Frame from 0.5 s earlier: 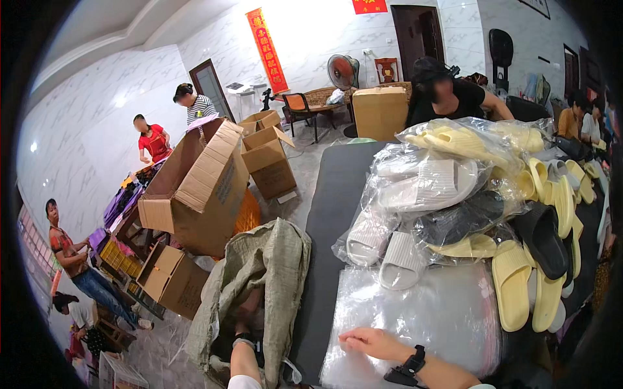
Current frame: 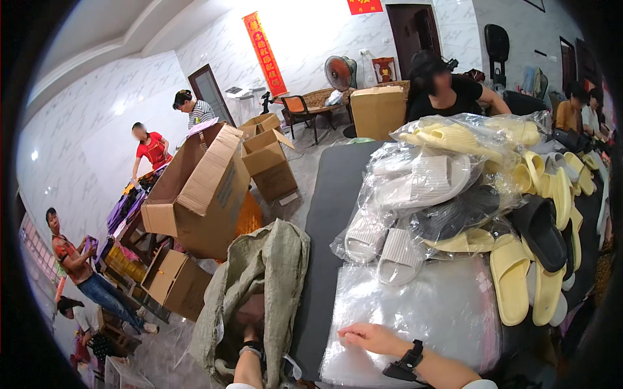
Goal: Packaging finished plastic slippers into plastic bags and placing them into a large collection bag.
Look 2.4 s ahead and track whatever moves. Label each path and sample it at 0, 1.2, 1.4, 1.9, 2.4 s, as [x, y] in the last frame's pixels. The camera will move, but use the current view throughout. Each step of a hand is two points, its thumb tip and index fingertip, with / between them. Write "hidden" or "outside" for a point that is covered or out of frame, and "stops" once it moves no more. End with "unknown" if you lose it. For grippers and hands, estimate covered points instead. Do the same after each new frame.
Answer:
bunch of bagged pink and grey slippers: [251, 312] [249, 314] [259, 311] [235, 327] [172, 286]
left hand: [252, 309]/[256, 308] [243, 320]/[246, 321] [255, 316]/[257, 318] [199, 315]/[208, 315] [109, 319]/[116, 314]

